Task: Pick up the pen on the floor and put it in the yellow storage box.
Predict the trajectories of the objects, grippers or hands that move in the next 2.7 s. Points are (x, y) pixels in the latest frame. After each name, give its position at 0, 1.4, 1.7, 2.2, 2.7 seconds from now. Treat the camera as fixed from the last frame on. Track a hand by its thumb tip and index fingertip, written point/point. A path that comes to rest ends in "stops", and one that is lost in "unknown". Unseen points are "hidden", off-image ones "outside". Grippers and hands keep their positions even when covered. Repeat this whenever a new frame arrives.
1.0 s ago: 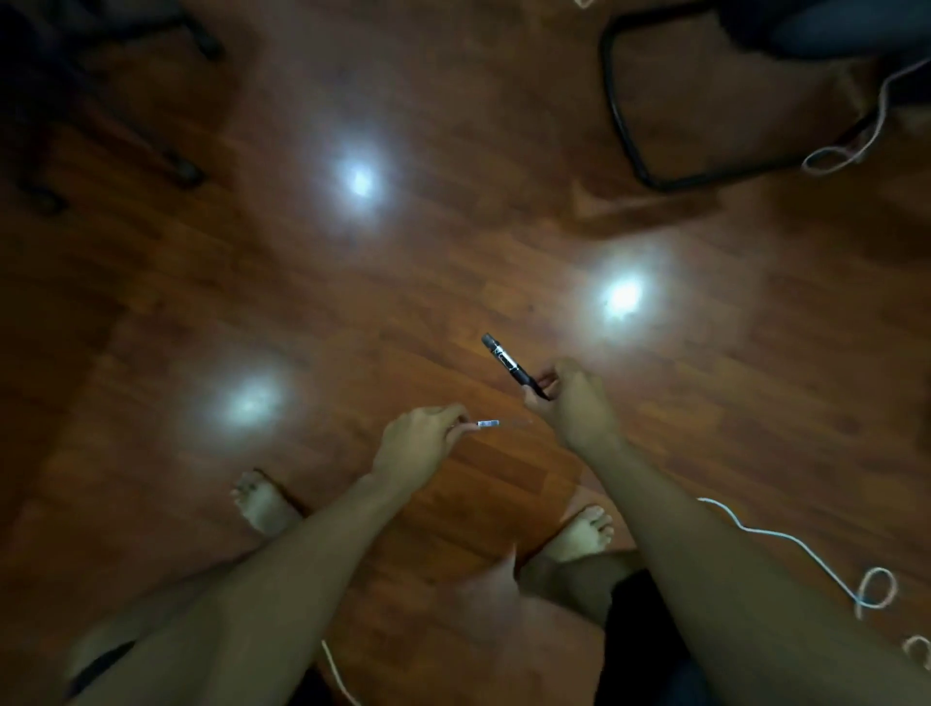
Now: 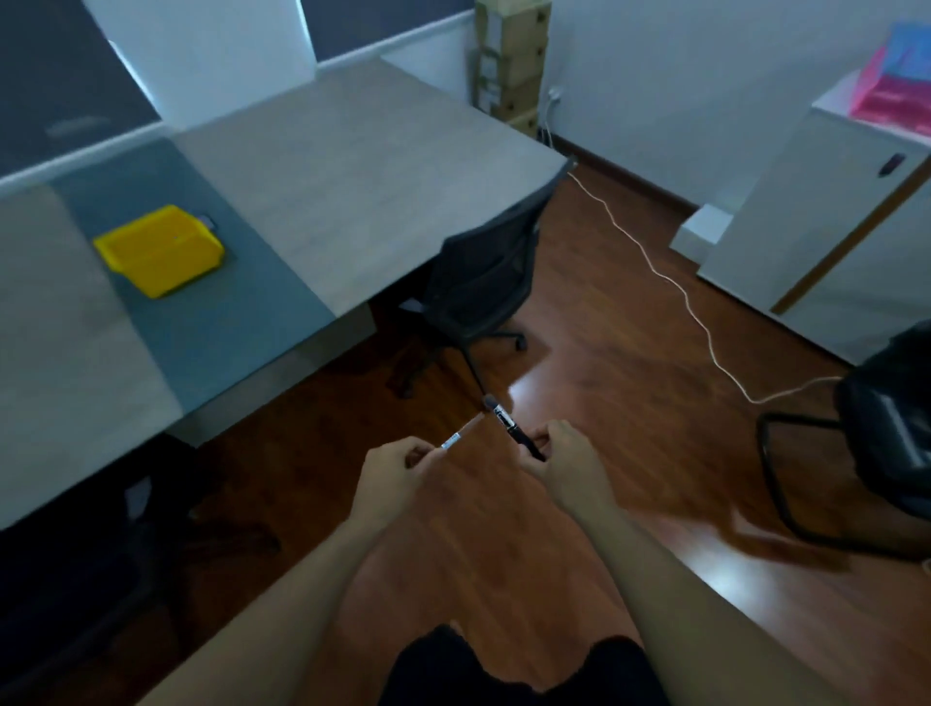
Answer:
black marker pen: (515, 429) (236, 240) (192, 213) (151, 213) (162, 225)
thin clear pen: (454, 438) (166, 261) (112, 230) (73, 229) (107, 235)
left hand: (443, 450)/(443, 457) (165, 283)/(167, 280) (108, 256)/(108, 250) (64, 247)/(68, 244) (91, 241)/(97, 244)
right hand: (521, 454)/(528, 447) (256, 250)/(257, 243) (211, 223)/(211, 216) (169, 222)/(165, 214) (171, 223)/(170, 221)

